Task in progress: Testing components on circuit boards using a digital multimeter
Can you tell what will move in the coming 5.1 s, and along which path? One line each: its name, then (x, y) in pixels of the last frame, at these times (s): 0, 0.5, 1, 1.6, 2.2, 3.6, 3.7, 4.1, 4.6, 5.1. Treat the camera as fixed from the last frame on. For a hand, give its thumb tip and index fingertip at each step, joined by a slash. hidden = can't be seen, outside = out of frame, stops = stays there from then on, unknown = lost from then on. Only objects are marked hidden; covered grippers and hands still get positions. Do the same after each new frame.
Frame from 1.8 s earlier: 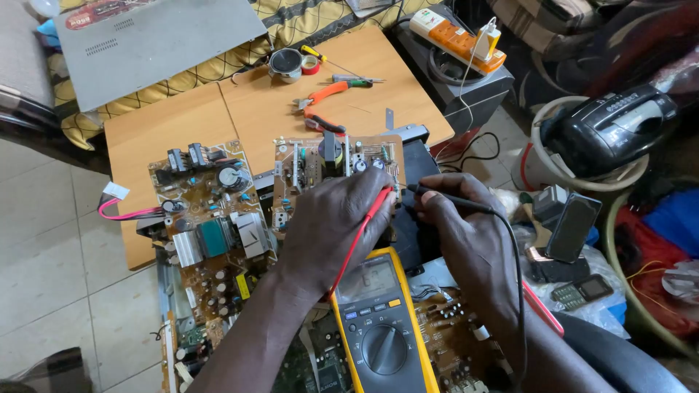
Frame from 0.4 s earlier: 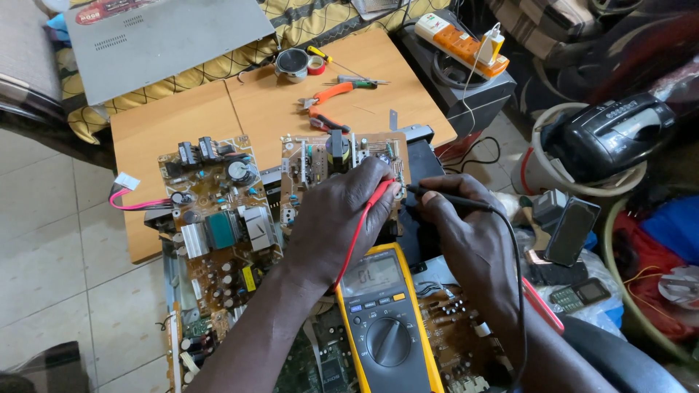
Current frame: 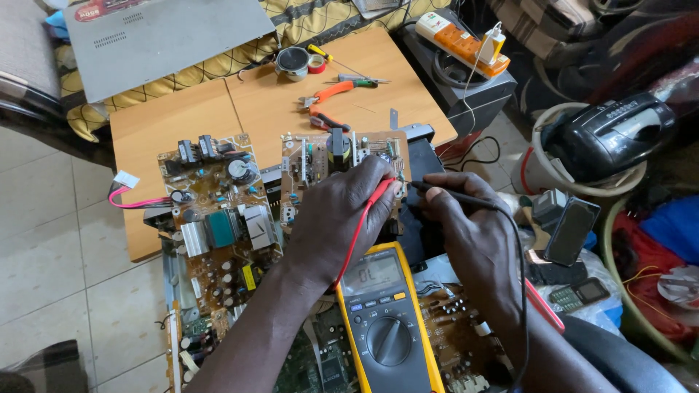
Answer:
red multimeter probe: (380, 192) (380, 192) (381, 190) (379, 188) (374, 179) (357, 182) (358, 182) (356, 182) (354, 182) (360, 181)
black multimeter probe: (450, 194) (451, 203) (449, 196) (446, 190) (459, 183) (459, 187) stops
small brown circuit board with yellow transformer: (345, 182) (345, 182) (345, 182) (349, 181) (358, 171) (347, 167) stops
left hand: (394, 186)/(394, 178) (396, 186)/(394, 178) (397, 186)/(394, 178) (400, 183)/(397, 172) (395, 173)/(393, 158) (373, 187)/(365, 164) stops
right hand: (432, 191)/(421, 177) (428, 201)/(420, 190) (434, 194)/(425, 181) (437, 190)/(425, 174) (421, 190)/(427, 158) (420, 197)/(433, 175) (420, 198)/(434, 175) (419, 199)/(434, 177) (418, 198)/(433, 177) (424, 195)/(436, 175)

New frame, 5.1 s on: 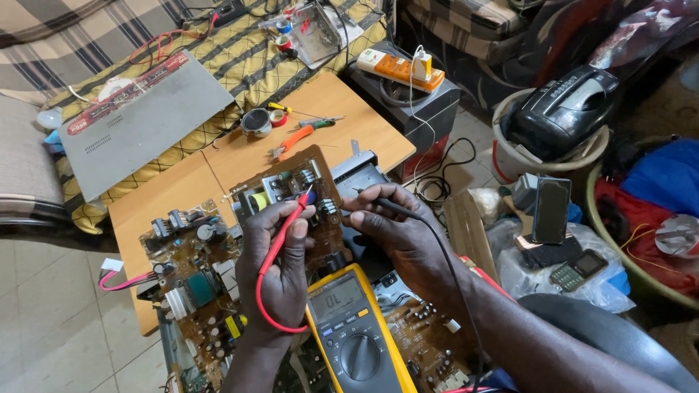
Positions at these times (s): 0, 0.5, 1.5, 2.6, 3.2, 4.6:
red multimeter probe: (288, 224) (301, 222) (258, 228) (242, 266) (260, 276) (304, 209)
black multimeter probe: (390, 205) (391, 203) (382, 213) (378, 236) (388, 231) (364, 226)
small brown circuit board with yellow transformer: (291, 211) (293, 211) (286, 224) (284, 221) (290, 222) (284, 222)
left hand: (299, 227)/(294, 208) (314, 218)/(311, 199) (268, 224)/(271, 208) (248, 271)/(249, 250) (271, 276)/(268, 257) (313, 217)/(308, 201)
right hand: (357, 220)/(366, 200) (358, 212)/(365, 183) (358, 211)/(354, 194) (353, 241)/(347, 234) (360, 231)/(356, 230) (356, 231)/(348, 220)

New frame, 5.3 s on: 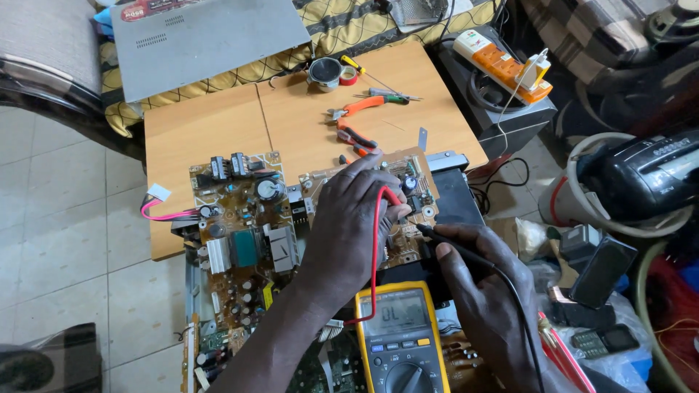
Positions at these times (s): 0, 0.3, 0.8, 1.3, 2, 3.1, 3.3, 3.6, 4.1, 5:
red multimeter probe: (392, 198) (391, 197) (390, 197) (392, 197) (391, 197) (391, 196) (391, 198) (390, 197) (450, 253) (494, 255)
black multimeter probe: (453, 245) (452, 244) (452, 243) (452, 242) (451, 241) (452, 242) (454, 242) (471, 242) (480, 295) (346, 224)
left hand: (407, 210)/(402, 200) (407, 210)/(402, 201) (408, 211)/(401, 201) (407, 211)/(401, 201) (407, 210)/(399, 199) (407, 210)/(398, 196) (406, 208)/(400, 196) (402, 206)/(404, 188) (465, 265)/(479, 228) (369, 226)/(397, 172)
right hand: (445, 250)/(436, 232) (443, 247)/(436, 232) (444, 247)/(435, 229) (446, 248)/(436, 228) (445, 247)/(435, 227) (444, 246)/(435, 228) (445, 244)/(437, 231) (463, 244)/(455, 229) (451, 296)/(459, 270) (484, 246)/(469, 237)

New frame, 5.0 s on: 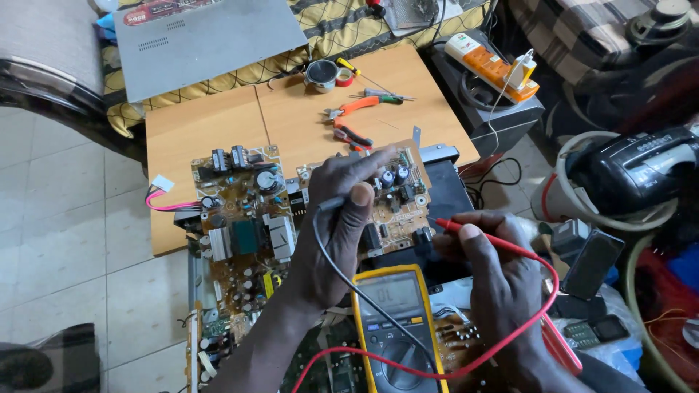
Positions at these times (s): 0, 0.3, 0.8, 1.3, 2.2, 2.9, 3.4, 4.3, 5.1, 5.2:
red multimeter probe: (481, 236) (504, 227) (457, 226) (452, 225) (447, 225) (447, 225) (448, 226) (446, 225) (441, 227) (440, 227)
black multimeter probe: (341, 201) (298, 173) (378, 197) (381, 201) (381, 200) (380, 199) (380, 199) (384, 194) (388, 190) (387, 189)
left hand: (361, 198)/(387, 155) (290, 172)/(328, 126) (403, 205)/(395, 196) (397, 210)/(394, 200) (397, 209)/(394, 201) (396, 209)/(393, 201) (396, 211)/(393, 198) (396, 202)/(396, 185) (402, 201)/(398, 182) (401, 201)/(397, 181)
right hand: (471, 227)/(458, 220) (505, 219)/(480, 214) (449, 222)/(432, 212) (439, 225)/(429, 211) (437, 226)/(427, 211) (436, 226)/(426, 211) (436, 227)/(426, 212) (437, 226)/(428, 210) (432, 231)/(425, 209) (432, 232)/(428, 209)

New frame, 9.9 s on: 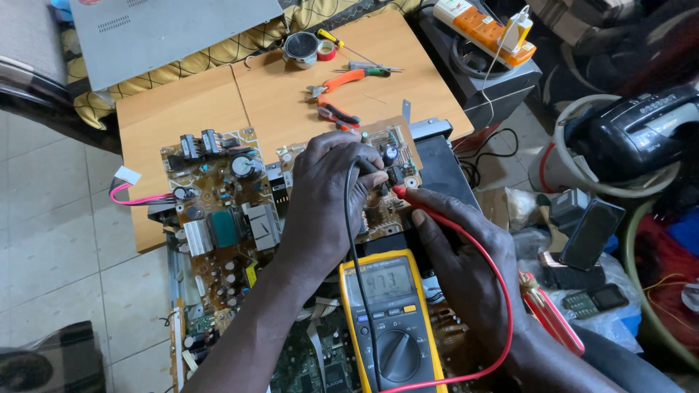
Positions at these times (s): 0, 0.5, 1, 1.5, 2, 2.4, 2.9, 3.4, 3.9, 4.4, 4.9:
red multimeter probe: (426, 209) (426, 209) (424, 209) (431, 207) (427, 206) (427, 208) (425, 208) (425, 206) (429, 208) (441, 206) (441, 206)
black multimeter probe: (366, 166) (371, 169) (371, 170) (349, 162) (350, 169) (349, 171) (348, 175) (349, 176) (350, 177) (353, 182) (355, 188)
left hand: (384, 179)/(378, 162) (387, 185)/(382, 160) (385, 185)/(381, 160) (370, 170)/(365, 165) (366, 177)/(363, 170) (366, 179)/(365, 170) (367, 184)/(365, 179) (367, 184)/(364, 185) (366, 185)/(363, 186) (370, 191)/(367, 185) (375, 194)/(377, 181)
right hand: (419, 215)/(410, 192) (419, 216)/(409, 191) (419, 215)/(409, 190) (425, 211)/(415, 194) (418, 215)/(407, 190) (423, 212)/(406, 193) (420, 214)/(407, 194) (418, 213)/(404, 193) (425, 210)/(403, 197) (438, 207)/(426, 198) (437, 207)/(425, 197)

